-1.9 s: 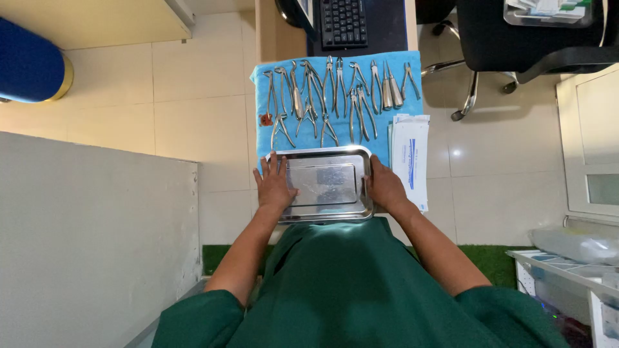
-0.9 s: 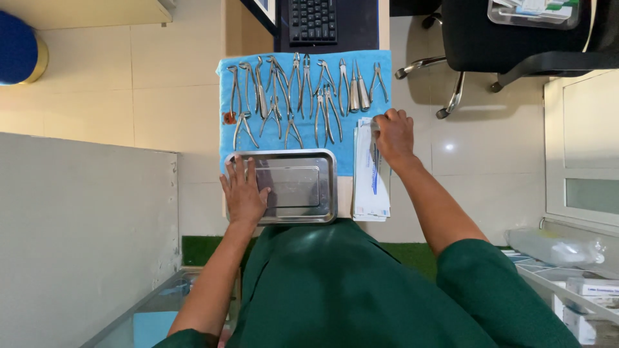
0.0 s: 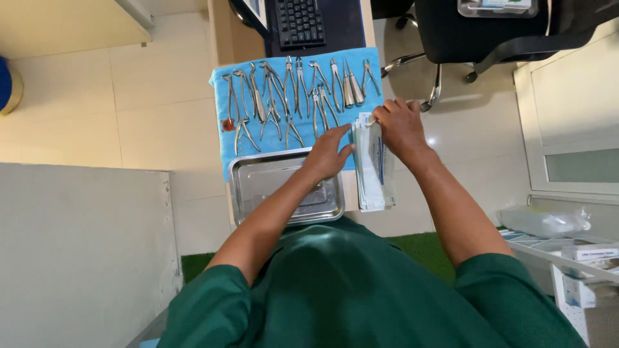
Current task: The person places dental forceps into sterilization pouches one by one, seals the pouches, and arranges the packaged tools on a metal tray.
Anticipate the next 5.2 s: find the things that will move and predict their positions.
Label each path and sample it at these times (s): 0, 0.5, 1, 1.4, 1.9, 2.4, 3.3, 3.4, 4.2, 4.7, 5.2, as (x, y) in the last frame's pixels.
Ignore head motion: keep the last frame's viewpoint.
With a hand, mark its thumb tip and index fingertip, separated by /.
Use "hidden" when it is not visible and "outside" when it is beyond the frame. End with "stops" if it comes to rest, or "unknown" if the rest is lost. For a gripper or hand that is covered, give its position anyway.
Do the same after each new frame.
white sterilization pouch: (377, 161) (381, 156) (380, 149) (373, 157) (311, 168) (301, 166) (281, 189) (278, 177) (280, 192) (274, 169) (262, 161)
left hand: (354, 147)/(349, 124) (367, 112)/(365, 113) (366, 118)/(352, 102) (379, 148)/(382, 145) (318, 156)/(320, 141) (309, 162)/(306, 147) (289, 182)/(284, 159) (285, 180)/(281, 156) (284, 197)/(280, 176) (274, 177)/(267, 158) (267, 173)/(259, 155)
right hand: (382, 120)/(376, 120) (393, 123)/(386, 120) (429, 120)/(425, 116) (392, 126)/(402, 121) (344, 126)/(345, 101) (325, 140)/(320, 117) (291, 158)/(288, 151) (287, 163)/(282, 155) (278, 189)/(276, 188) (303, 122)/(308, 124) (311, 123)/(325, 108)

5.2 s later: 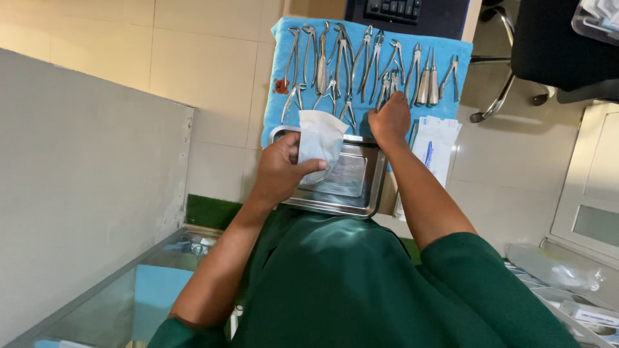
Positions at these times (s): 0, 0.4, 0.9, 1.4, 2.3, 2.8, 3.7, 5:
white sterilization pouch: (319, 147) (319, 146) (338, 148) (363, 153) (363, 170) (363, 185) (366, 181) (410, 148)
steel dental forceps: (384, 92) (392, 93) (416, 114) (461, 124) (448, 133) (434, 148) (394, 176) (429, 194)
left hand: (324, 164)/(319, 140) (324, 164)/(318, 138) (340, 168)/(333, 138) (361, 174)/(360, 141) (363, 178)/(367, 153) (373, 173)/(377, 171) (372, 149)/(387, 161) (368, 209)/(379, 183)
right hand: (371, 111)/(394, 99) (393, 105)/(398, 102) (414, 119)/(422, 119) (442, 124)/(543, 69) (425, 122)/(507, 79) (450, 106)/(474, 82) (424, 128)/(429, 122) (450, 146)/(453, 138)

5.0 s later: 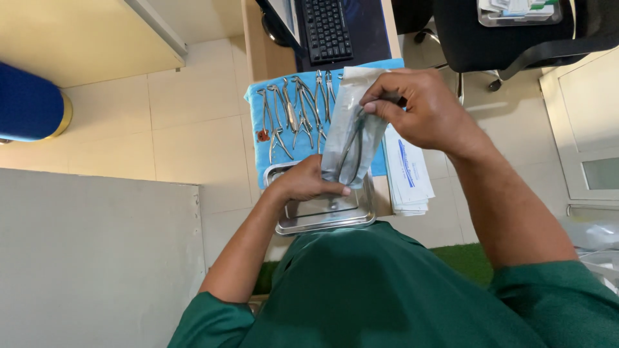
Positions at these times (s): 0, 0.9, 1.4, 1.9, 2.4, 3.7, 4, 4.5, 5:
white sterilization pouch: (352, 129) (357, 137) (347, 154) (348, 155) (346, 177) (352, 148) (355, 140) (356, 133) (314, 153)
steel dental forceps: (355, 140) (355, 153) (345, 166) (343, 167) (345, 178) (350, 157) (355, 147) (354, 137) (318, 158)
left hand: (346, 194)/(350, 173) (350, 177)/(357, 172) (337, 126)/(352, 130) (339, 119)/(351, 111) (329, 123)/(345, 118) (320, 107)/(335, 87) (351, 120)/(355, 118) (350, 117)/(355, 114) (282, 112)/(292, 111)
right hand: (368, 110)/(367, 104) (369, 102)/(371, 46) (361, 120)/(358, 107) (363, 123)/(364, 107) (375, 120)/(361, 121) (372, 122)/(366, 108) (371, 121)/(364, 105) (373, 117)/(376, 113) (326, 179)/(322, 175)

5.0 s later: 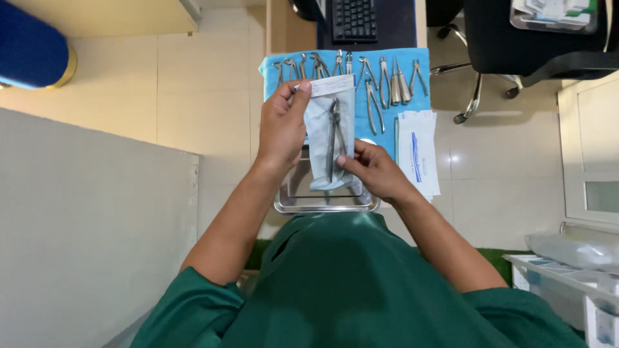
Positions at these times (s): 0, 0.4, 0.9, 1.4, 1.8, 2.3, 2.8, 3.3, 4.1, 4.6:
white sterilization pouch: (331, 132) (287, 184) (281, 185) (278, 183) (278, 183) (275, 184) (272, 176) (268, 174) (280, 172) (309, 168)
steel dental forceps: (335, 138) (290, 182) (283, 184) (280, 181) (280, 180) (278, 181) (275, 173) (271, 171) (282, 166) (310, 165)
left hand: (305, 83)/(316, 84) (283, 169)/(283, 169) (277, 208)/(270, 200) (276, 202)/(264, 186) (281, 194)/(273, 183) (281, 156)/(275, 148) (284, 153)/(281, 148) (274, 150)/(273, 148) (297, 190)/(302, 175) (347, 179)/(350, 168)
right hand: (339, 161)/(334, 157) (295, 191)/(294, 191) (290, 191)/(292, 192) (291, 192)/(304, 197) (295, 194)/(302, 192) (299, 183)/(306, 181) (287, 153)/(290, 148) (299, 153)/(297, 150) (318, 197)/(312, 185) (423, 131)/(439, 122)

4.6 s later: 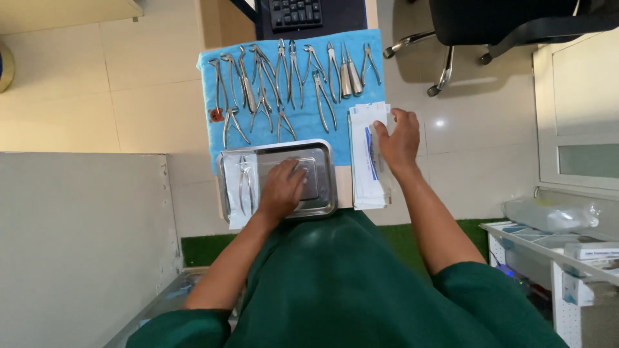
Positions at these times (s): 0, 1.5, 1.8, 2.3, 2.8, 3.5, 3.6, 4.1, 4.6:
white sterilization pouch: (370, 155) (371, 149) (360, 147) (368, 148) (345, 159) (312, 162) (308, 163) (335, 132) (343, 117)
left hand: (303, 182)/(304, 170) (360, 139)/(349, 120) (349, 136)/(348, 124) (354, 132)/(352, 115) (332, 126)/(344, 122) (320, 129)/(326, 127) (321, 131)/(321, 130) (331, 139)/(325, 128) (341, 152)/(337, 137)
right hand: (377, 124)/(392, 113) (399, 101)/(399, 99) (392, 101)/(393, 99) (360, 109)/(360, 103) (372, 99)/(370, 100) (354, 122)/(350, 118) (349, 131)/(347, 132) (346, 137)/(347, 137) (342, 136)/(338, 138)

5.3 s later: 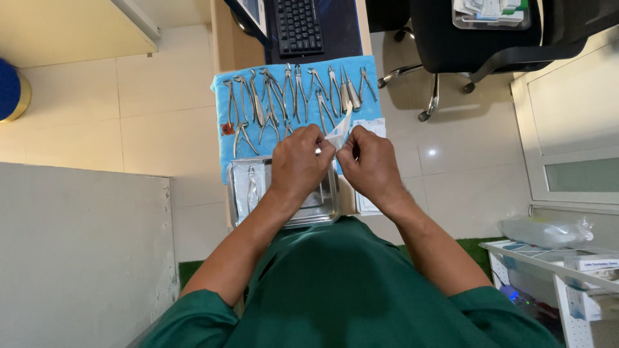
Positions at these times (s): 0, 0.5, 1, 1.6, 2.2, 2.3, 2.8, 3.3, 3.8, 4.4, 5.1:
white sterilization pouch: (339, 133) (346, 134) (318, 163) (316, 174) (312, 185) (301, 186) (304, 183) (276, 170) (237, 175) (259, 167) (267, 169)
steel dental forceps: (324, 112) (324, 112) (324, 112) (324, 112) (324, 112) (324, 112) (324, 112) (324, 112) (321, 114) (323, 128) (329, 110)
left hand: (329, 144)/(320, 143) (326, 151)/(330, 138) (313, 171)/(315, 167) (321, 189)/(326, 178) (314, 198)/(324, 176) (314, 198)/(324, 173) (313, 205)/(322, 169) (291, 177)/(298, 148) (247, 176)/(252, 142) (271, 170)/(282, 138) (280, 176)/(291, 145)
right hand: (343, 148)/(351, 151) (331, 163)/(336, 158) (329, 177)/(319, 170) (326, 181)/(329, 173) (321, 202)/(321, 188) (323, 197)/(327, 193) (313, 191)/(319, 191) (327, 110)/(330, 116) (322, 125)/(331, 114) (326, 121)/(332, 129) (329, 106)/(338, 103)

